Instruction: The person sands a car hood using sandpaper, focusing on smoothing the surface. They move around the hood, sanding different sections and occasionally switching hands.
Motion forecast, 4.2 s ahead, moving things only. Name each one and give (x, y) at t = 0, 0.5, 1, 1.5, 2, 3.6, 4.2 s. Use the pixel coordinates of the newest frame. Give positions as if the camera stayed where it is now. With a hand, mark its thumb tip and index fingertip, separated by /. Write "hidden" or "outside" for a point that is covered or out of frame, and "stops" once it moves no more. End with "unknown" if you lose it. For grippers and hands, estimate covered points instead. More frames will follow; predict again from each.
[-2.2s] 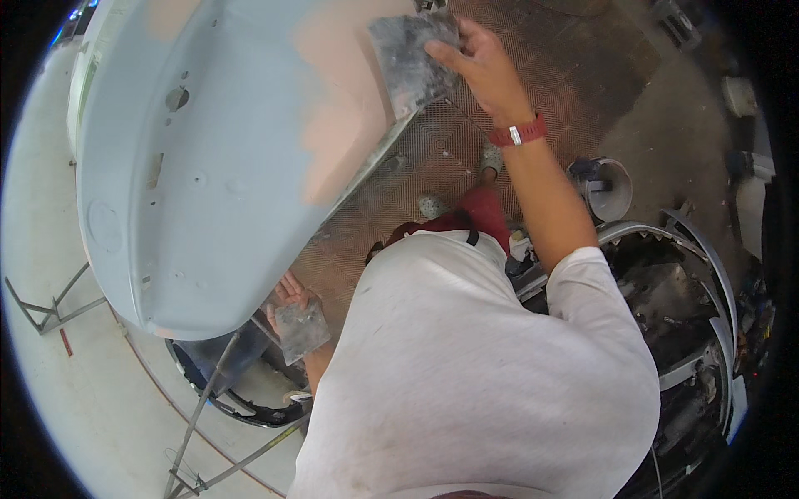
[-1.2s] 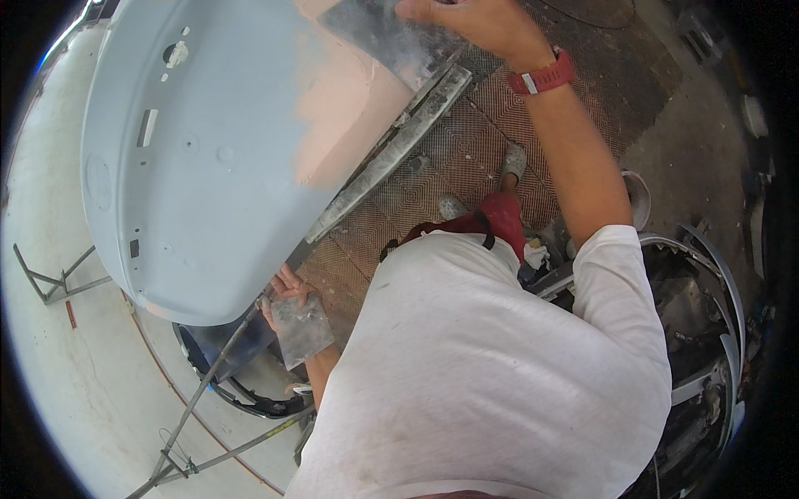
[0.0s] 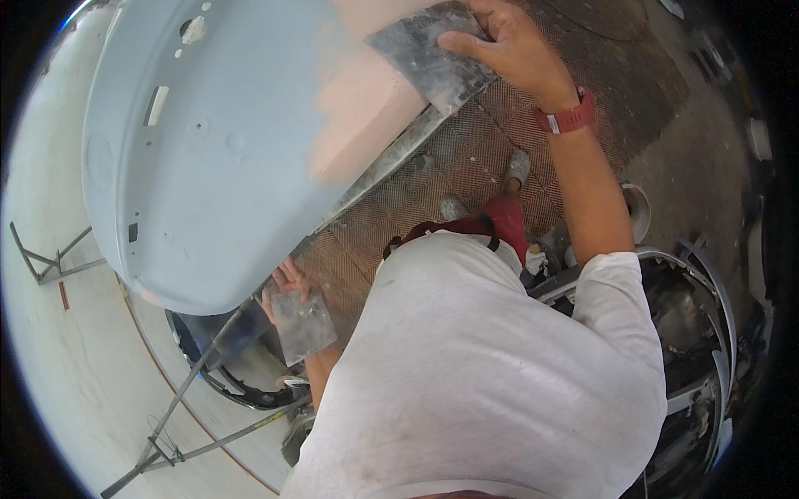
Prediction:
gray metal filler spreader: (431, 55) (422, 140) (436, 64) (442, 104) (432, 116) (453, 57) (467, 57)
right hand: (442, 46)/(428, 7) (429, 137)/(419, 101) (446, 46)/(442, 17) (443, 92)/(429, 69) (437, 108)/(431, 82) (468, 46)/(461, 22) (483, 57)/(474, 39)

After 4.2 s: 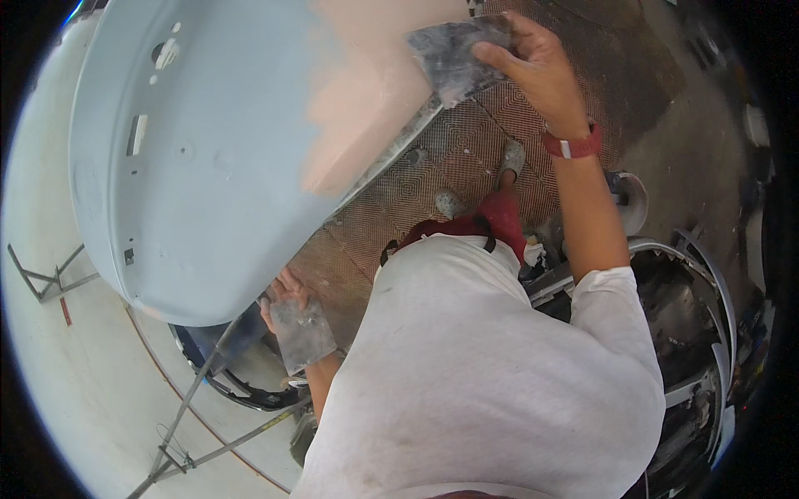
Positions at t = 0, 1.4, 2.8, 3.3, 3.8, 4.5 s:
gray metal filler spreader: (458, 57) (421, 56) (431, 132) (377, 220) (396, 194) hidden
gray metal filler spreader: hidden (304, 333) (329, 315) (328, 305) (320, 290) (380, 248)
right hand: (476, 58)/(465, 37) (440, 48)/(426, 26) (435, 127)/(431, 110) (384, 220)/(389, 202) (399, 196)/(395, 178) (464, 109)/(457, 97)

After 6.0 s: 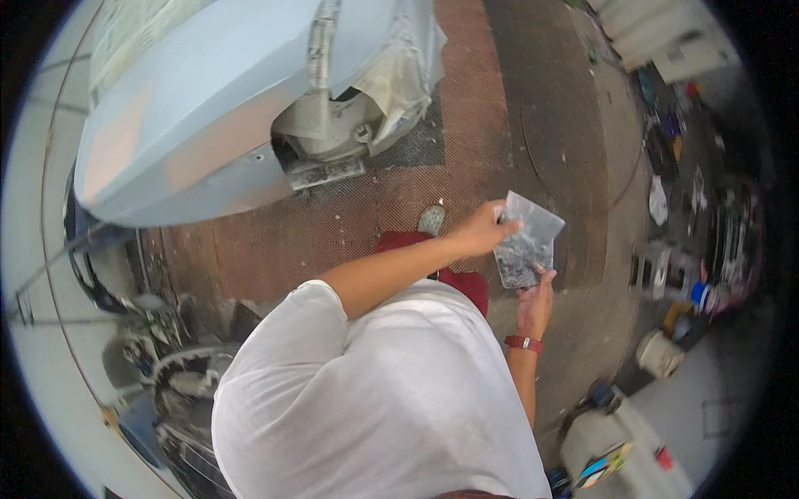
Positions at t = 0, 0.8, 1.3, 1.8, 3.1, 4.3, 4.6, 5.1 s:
gray metal filler spreader: (518, 264) (529, 203) (549, 171) (541, 167) (509, 162) (499, 160) (509, 158) (498, 163)
gray metal filler spreader: (531, 227) (521, 181) (545, 163) (540, 155) (502, 150) (494, 148) (504, 145) (492, 152)
left hand: (521, 226)/(524, 219) (306, 208)/(311, 210) (266, 189)/(283, 191) (186, 224)/(196, 224) (234, 204)/(233, 219) (226, 195)/(214, 209) (223, 176)/(206, 199) (266, 175)/(241, 187)
right hand: (549, 275)/(535, 266) (544, 183)/(536, 186) (561, 175)/(573, 177) (552, 161)/(563, 169) (514, 146)/(530, 164) (506, 150)/(528, 161) (514, 150)/(541, 161) (501, 152)/(523, 161)

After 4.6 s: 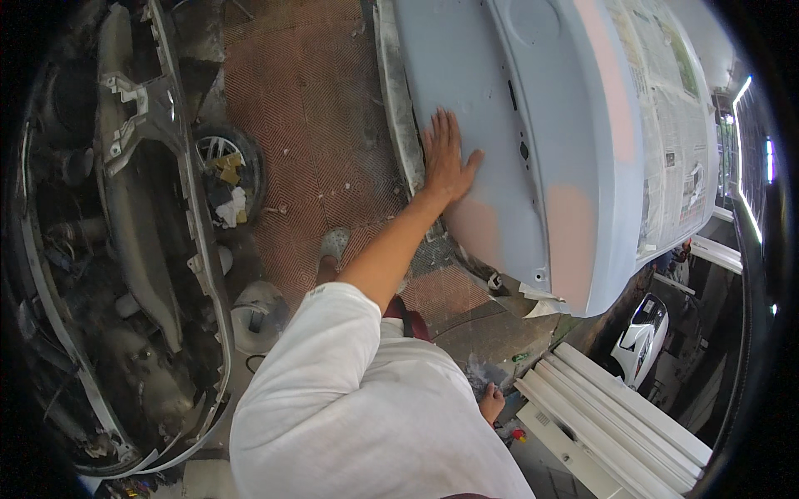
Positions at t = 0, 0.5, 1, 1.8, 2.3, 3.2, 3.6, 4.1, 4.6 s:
gray metal filler spreader: (483, 378) (478, 373) (476, 376) (459, 382) (445, 392) (462, 436) (478, 443) (498, 465) (471, 480)
gray metal filler spreader: (491, 373) (485, 367) (484, 370) (467, 377) (453, 388) (478, 411) (483, 444) (509, 450) (481, 477)
left hand: (481, 153)/(448, 113) (486, 223)/(467, 177) (430, 184)/(425, 153) (455, 240)/(460, 209) (443, 214)/(428, 177) (476, 411)/(479, 403) (486, 450)/(484, 441) (506, 453)/(508, 447) (480, 483)/(475, 475)
right hand: (491, 382)/(488, 399) (489, 376)/(484, 388) (487, 379)/(484, 392) (470, 387)/(465, 397) (455, 397)/(448, 402) (470, 439)/(474, 438) (484, 450)/(482, 445) (500, 469)/(501, 462) (472, 484)/(469, 482)

